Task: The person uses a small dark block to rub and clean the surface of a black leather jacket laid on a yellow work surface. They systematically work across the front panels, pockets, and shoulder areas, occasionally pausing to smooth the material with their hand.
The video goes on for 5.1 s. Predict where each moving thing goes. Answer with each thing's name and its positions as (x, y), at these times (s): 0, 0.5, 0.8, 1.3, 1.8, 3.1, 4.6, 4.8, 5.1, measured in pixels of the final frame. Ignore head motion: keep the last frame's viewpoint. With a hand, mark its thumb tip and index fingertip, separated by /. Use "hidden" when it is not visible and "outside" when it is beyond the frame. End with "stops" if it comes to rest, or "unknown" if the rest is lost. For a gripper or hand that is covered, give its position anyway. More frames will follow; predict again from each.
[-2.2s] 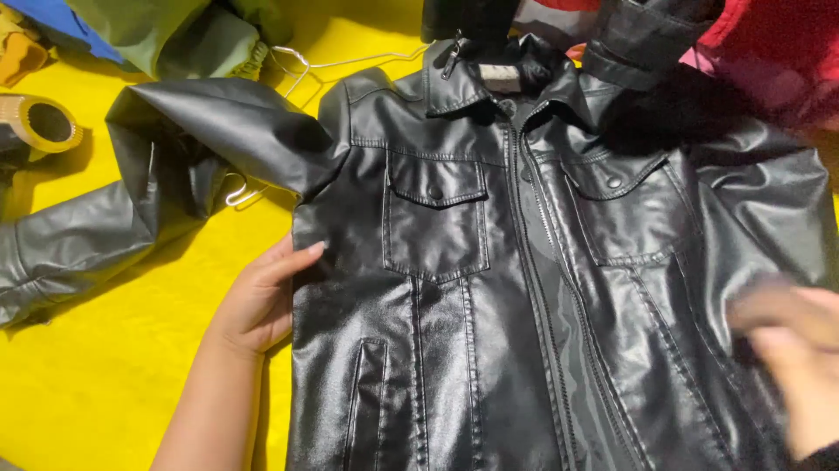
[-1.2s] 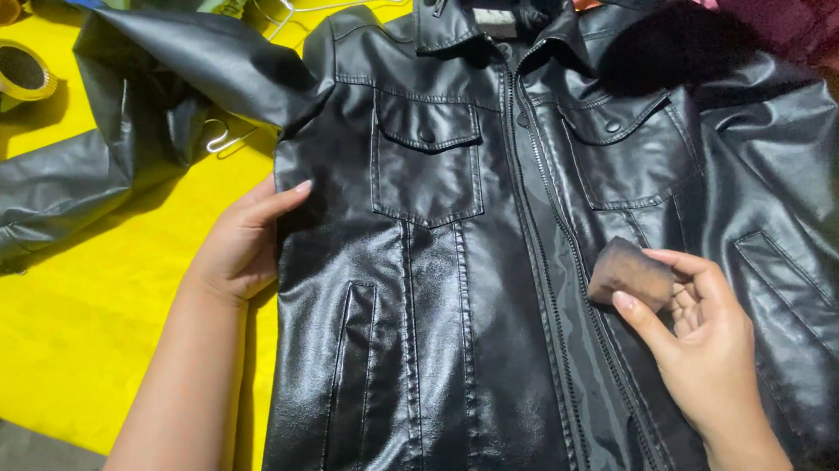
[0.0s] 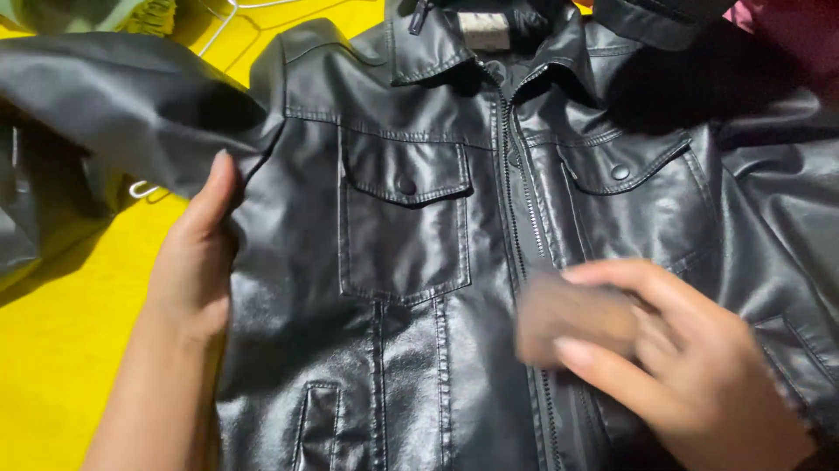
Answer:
small dark brown sponge block: (574, 323) (278, 220) (276, 219) (249, 268) (250, 208) (311, 160) (416, 234) (373, 241) (310, 274)
black leather jacket: (524, 281) (523, 271) (504, 274) (502, 273) (477, 277) (504, 278) (512, 271) stops
left hand: (237, 165)/(292, 165) (208, 199)/(273, 195) (209, 202)/(267, 190) (144, 184)/(244, 187) (8, 178)/(249, 154) (219, 188)/(288, 177) (247, 216)/(279, 202) (223, 199)/(285, 198) (196, 186)/(282, 185)
right hand: (572, 363)/(568, 291) (285, 241)/(274, 205) (264, 249)/(266, 207) (262, 279)/(239, 242) (238, 245)/(228, 210) (290, 190)/(307, 138) (403, 255)/(402, 209) (366, 253)/(355, 215) (325, 264)/(287, 245)

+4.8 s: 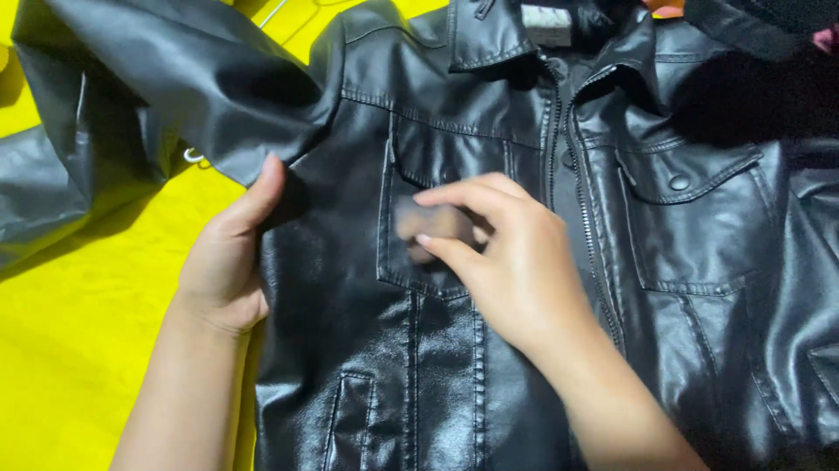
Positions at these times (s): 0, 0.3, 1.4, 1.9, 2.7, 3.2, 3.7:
small dark brown sponge block: (433, 228) (372, 254) (351, 256) (350, 284) (366, 291) (393, 247) (399, 256)
left hand: (287, 172)/(342, 178) (266, 156)/(345, 163) (273, 155)/(352, 159) (267, 158)/(341, 160) (267, 152)/(335, 147) (261, 146)/(336, 146) (260, 143)/(340, 147)
right hand: (424, 240)/(417, 200) (387, 246)/(353, 223) (403, 256)/(349, 242) (408, 281)/(351, 272) (415, 294)/(361, 276) (399, 268)/(374, 247) (380, 287)/(369, 265)

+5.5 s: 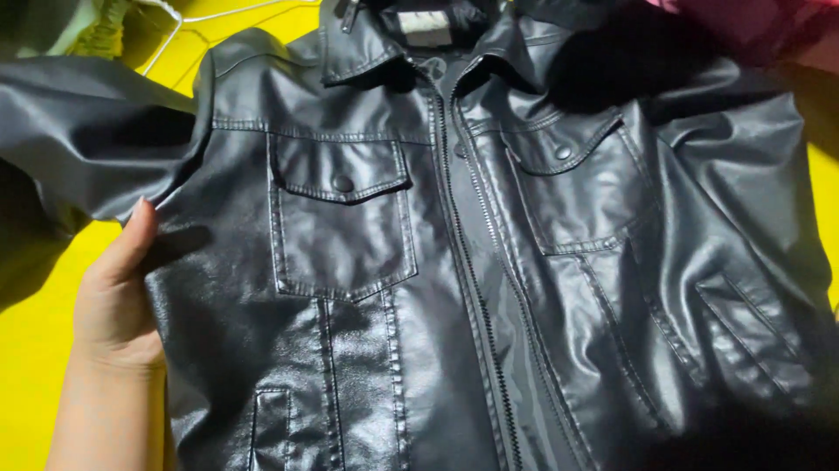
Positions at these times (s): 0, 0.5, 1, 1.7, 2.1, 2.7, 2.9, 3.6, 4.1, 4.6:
small dark brown sponge block: hidden hidden (610, 227) (224, 119) (226, 119) (232, 99) (235, 124) (249, 191) (258, 189) (344, 262)
black leather jacket: (481, 259) (481, 259) (481, 256) (449, 244) (458, 241) (440, 239) (450, 237) (436, 238) (453, 246) (456, 249)
left hand: (156, 206)/(210, 196) (124, 188)/(185, 169) (164, 185)/(203, 178) (126, 189)/(198, 171) (124, 191)/(178, 165) (103, 179)/(177, 146) (111, 186)/(181, 153) (108, 178)/(187, 152) (116, 181)/(200, 156) (118, 184)/(179, 162)

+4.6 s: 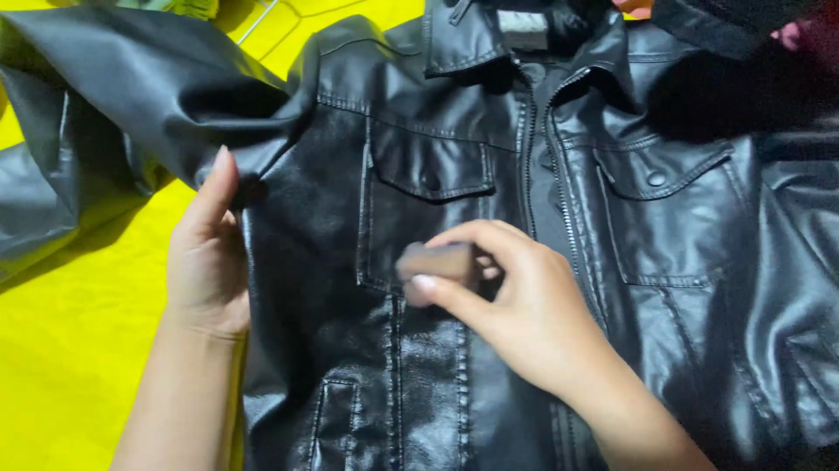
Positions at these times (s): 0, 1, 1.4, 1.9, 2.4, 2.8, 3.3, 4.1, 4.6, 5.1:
small dark brown sponge block: (437, 270) (414, 197) (389, 234) (420, 235) (415, 283) (460, 232) (418, 247) (411, 276) (449, 221) (465, 255)
left hand: (226, 157)/(280, 141) (280, 213)/(298, 215) (275, 212)/(287, 214) (278, 213)/(291, 214) (281, 211)/(303, 211) (306, 205)/(314, 170) (301, 210)/(297, 190) (299, 207)/(298, 180) stops
right hand: (421, 295)/(424, 265) (424, 230)/(398, 203) (421, 246)/(386, 233) (407, 267)/(395, 249) (426, 286)/(411, 291) (472, 257)/(444, 247) (426, 259)/(403, 255) (432, 276)/(420, 270) (422, 248)/(436, 239) (441, 273)/(452, 263)

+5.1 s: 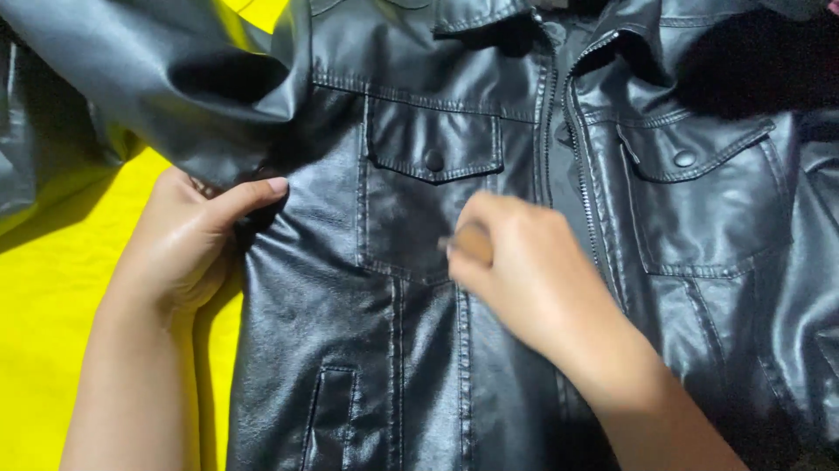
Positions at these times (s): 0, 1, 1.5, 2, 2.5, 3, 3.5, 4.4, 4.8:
small dark brown sponge block: (468, 243) (370, 249) (448, 273) (491, 230) (443, 235) (370, 189) (390, 235) (523, 339) (595, 413)
black leather jacket: (570, 253) (573, 253) (568, 257) (565, 259) (568, 255) (570, 257) (572, 256) (557, 259) (549, 259)
left hand: (286, 187)/(285, 160) (286, 186)/(287, 161) (283, 191)/(283, 162) (282, 192)/(282, 163) (287, 189)/(288, 163) (286, 187)/(287, 164) (289, 187)/(289, 158) (277, 190)/(275, 156) (175, 142)/(166, 167)
right hand: (441, 263)/(453, 252) (381, 276)/(369, 246) (468, 276)/(451, 265) (469, 253)/(472, 246) (432, 235)/(436, 229) (376, 201)/(371, 177) (392, 238)/(382, 228) (489, 365)/(503, 293) (573, 429)/(598, 386)

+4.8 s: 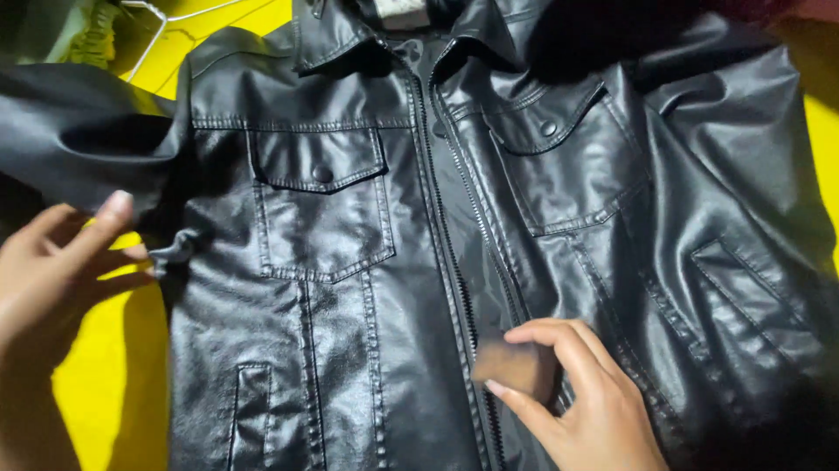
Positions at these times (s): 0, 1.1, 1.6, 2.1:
black leather jacket: (469, 242) hidden (474, 237) (487, 259)
right hand: (499, 387)/(513, 344) (504, 388)/(518, 331) stops

